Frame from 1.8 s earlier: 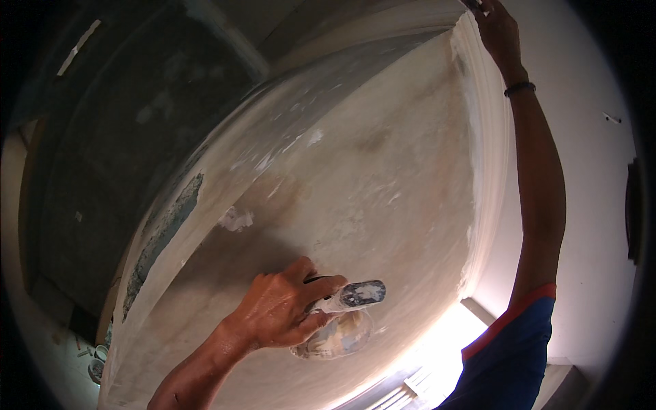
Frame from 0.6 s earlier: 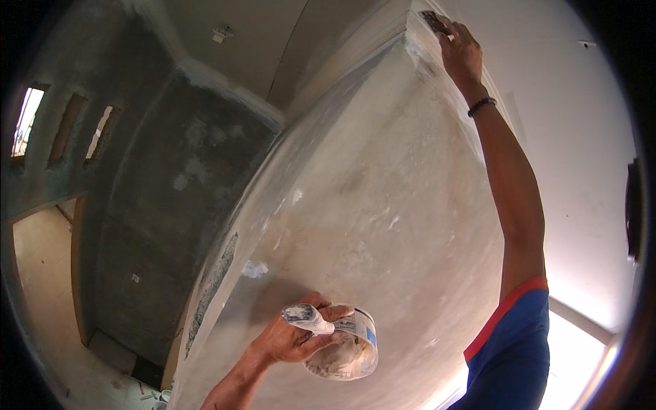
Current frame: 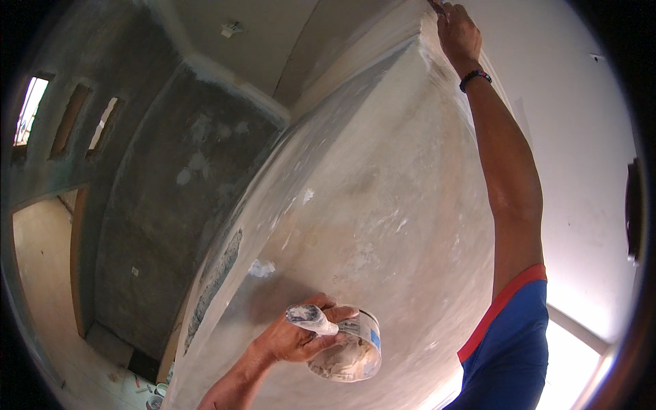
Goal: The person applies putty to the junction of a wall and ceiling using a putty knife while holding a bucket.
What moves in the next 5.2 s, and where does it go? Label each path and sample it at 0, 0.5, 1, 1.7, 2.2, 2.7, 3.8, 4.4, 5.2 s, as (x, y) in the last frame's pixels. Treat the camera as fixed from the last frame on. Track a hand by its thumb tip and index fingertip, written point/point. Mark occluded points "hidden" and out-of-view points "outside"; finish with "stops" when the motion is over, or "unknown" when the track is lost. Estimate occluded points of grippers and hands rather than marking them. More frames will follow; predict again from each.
small flat metal scraper blade: (437, 6) (453, 21) (454, 38) outside (462, 2) (465, 19) outside outside outside
putty knife with plaster-covered handle: (311, 320) (316, 316) (318, 318) (317, 317) (321, 317) (323, 318) (332, 325) (329, 329) (327, 330)
right hand: (445, 17)/(443, 4) (451, 34)/(449, 17) (459, 47)/(457, 34) (455, 8)/outside (466, 12)/outside (468, 24)/(464, 10) outside outside outside

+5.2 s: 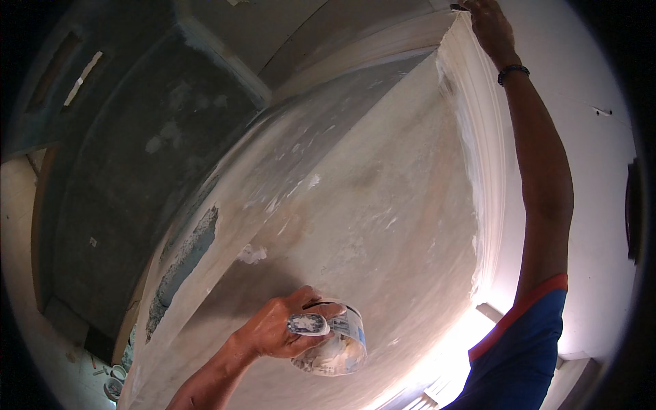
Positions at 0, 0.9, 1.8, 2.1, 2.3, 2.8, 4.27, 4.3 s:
small flat metal scraper blade: (458, 7) hidden hidden (471, 12) (464, 9) (470, 26) (460, 1) (461, 1)
right hand: (477, 12)/(464, 7) outside outside (478, 22)/(476, 6) (475, 22)/(469, 6) (470, 41)/(467, 26) outside outside

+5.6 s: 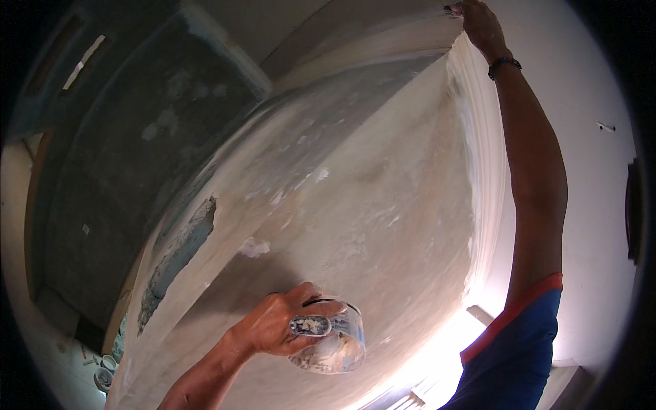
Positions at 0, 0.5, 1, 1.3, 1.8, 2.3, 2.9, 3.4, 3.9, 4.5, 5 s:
small flat metal scraper blade: (452, 10) (469, 10) (450, 8) (466, 10) (470, 17) (473, 23) (478, 112) (424, 196) (423, 226) (340, 339) (348, 347)
small plastic putty bucket with blue label: (330, 337) (330, 337) (332, 337) (331, 337) (331, 337) (330, 337) (323, 336) (335, 337) (335, 324) (344, 320) (346, 320)
putty knife with plaster-covered handle: (310, 326) (309, 334) (312, 331) (310, 335) (309, 335) (299, 326) (276, 304) (304, 293) (320, 243) (346, 250) (356, 249)
left hand: (327, 337)/(338, 308) (327, 339)/(338, 310) (324, 343)/(340, 308) (317, 352)/(340, 307) (327, 341)/(339, 310) (328, 336)/(335, 306) (317, 330)/(322, 303) (335, 325)/(329, 302) (333, 300)/(317, 285) (343, 298)/(324, 279) (346, 298)/(325, 280)
right hand: (465, 7)/(458, 5) (488, 17)/(470, 9) (467, 15)/(455, 10) (485, 12)/(465, 7) (465, 9)/(458, 3) (484, 42)/(478, 21) (476, 125)/(486, 108) (420, 214)/(426, 195) (421, 244)/(428, 223) (358, 346)/(347, 333) (357, 349)/(350, 340)

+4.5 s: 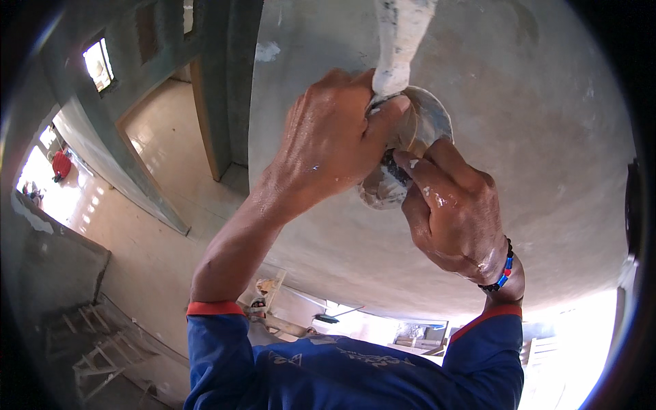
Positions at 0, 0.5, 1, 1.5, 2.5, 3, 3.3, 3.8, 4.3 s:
small flat metal scraper blade: (395, 167) (406, 186) (529, 119) hidden hidden hidden hidden hidden hidden
small plastic putty bucket with blue label: (408, 141) (412, 143) (400, 169) (391, 168) (390, 171) (384, 174) (389, 174) (391, 170) (393, 169)
putty knife with plaster-covered handle: (400, 41) (417, 39) (361, 115) (343, 123) (341, 120) (339, 121) (343, 122) (346, 124) (355, 131)
left hand: (395, 104)/(383, 81) (401, 105)/(386, 83) (391, 153)/(400, 117) (385, 164)/(403, 130) (379, 158)/(404, 125) (377, 159)/(406, 128) (380, 159)/(407, 128) (385, 163)/(409, 128) (392, 163)/(411, 129)
right hand: (425, 192)/(405, 162) (418, 193)/(416, 177) (552, 134)/(533, 84) unknown

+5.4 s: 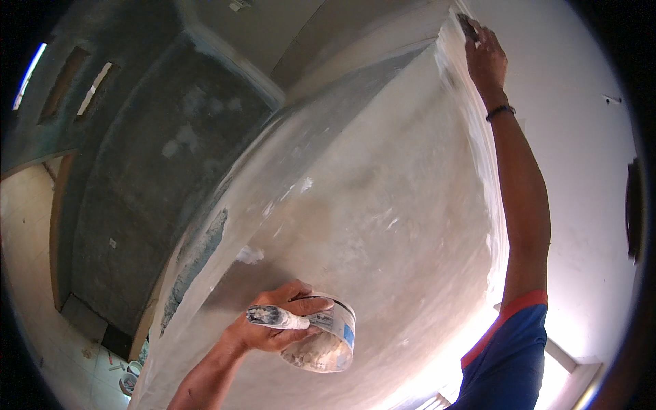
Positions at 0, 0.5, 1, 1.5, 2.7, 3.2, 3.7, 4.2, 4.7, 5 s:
small flat metal scraper blade: (467, 27) (467, 8) (441, 10) outside hidden (454, 2) outside (458, 2) (468, 16) (467, 27)
putty knife with plaster-covered handle: (276, 318) (281, 329) (284, 331) (281, 338) (279, 342) (282, 340) (280, 339) stops
right hand: (470, 38)/(469, 22) (477, 15)/(468, 1) (457, 12)/(446, 10) outside outside (469, 5)/outside (466, 2)/outside (466, 12)/outside (470, 24)/(469, 10) (471, 31)/(469, 20)

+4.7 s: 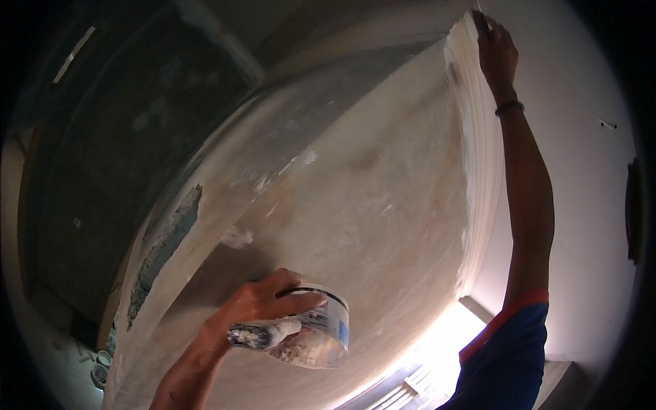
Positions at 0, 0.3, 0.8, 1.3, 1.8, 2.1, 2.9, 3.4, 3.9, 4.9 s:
small flat metal scraper blade: (480, 23) (476, 33) (473, 34) (473, 19) (477, 13) (498, 29) (483, 26) (484, 28) (480, 3) outside
right hand: (480, 30)/(482, 18) (478, 37)/(479, 26) (476, 39)/(479, 27) (476, 33)/(475, 17) (476, 26)/(479, 13) (492, 36)/(495, 22) (483, 32)/(487, 20) (484, 34)/(487, 22) (491, 14)/(490, 6) (488, 6)/outside

